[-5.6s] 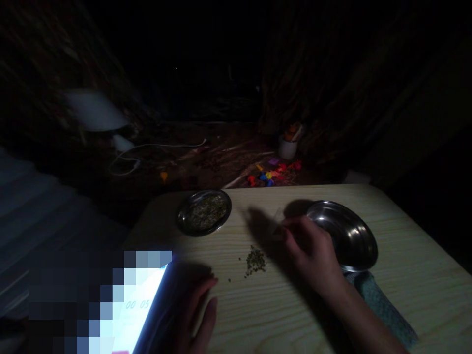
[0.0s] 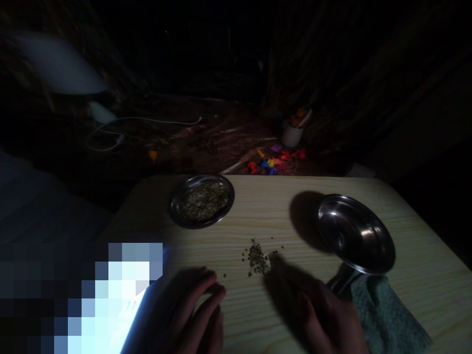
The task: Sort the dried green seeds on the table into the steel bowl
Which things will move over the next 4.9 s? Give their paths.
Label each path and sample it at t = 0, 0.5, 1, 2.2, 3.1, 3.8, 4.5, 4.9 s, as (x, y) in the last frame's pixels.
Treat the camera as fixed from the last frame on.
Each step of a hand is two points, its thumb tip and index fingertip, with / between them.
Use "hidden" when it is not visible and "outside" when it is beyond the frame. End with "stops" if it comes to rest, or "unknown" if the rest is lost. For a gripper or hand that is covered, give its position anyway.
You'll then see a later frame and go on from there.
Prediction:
small knife-like scraper: (286, 274) (284, 286) (283, 277) (282, 267) (282, 272) (286, 270) stops
right hand: (301, 300)/(285, 277) (301, 306)/(285, 280) (301, 300)/(283, 279) (295, 288)/(282, 271) (299, 297)/(283, 279) (304, 296)/(292, 292) (303, 295)/(289, 274) (301, 296)/(289, 272)

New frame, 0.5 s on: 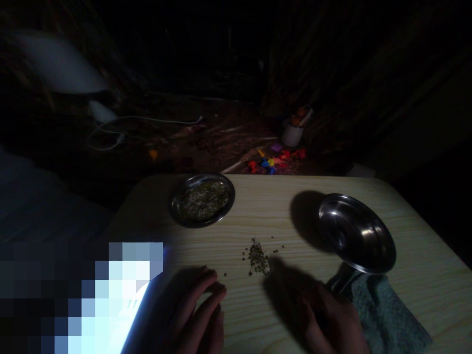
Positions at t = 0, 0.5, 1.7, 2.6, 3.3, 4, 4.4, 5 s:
small knife-like scraper: (285, 285) (284, 276) (282, 266) (283, 272) (286, 269) stops
right hand: (302, 305)/(285, 279) (301, 299)/(283, 278) (295, 287)/(283, 270) (299, 297)/(283, 278) (304, 295)/(292, 291) (303, 295)/(289, 274) (302, 296)/(290, 271) (301, 294)/(288, 270)

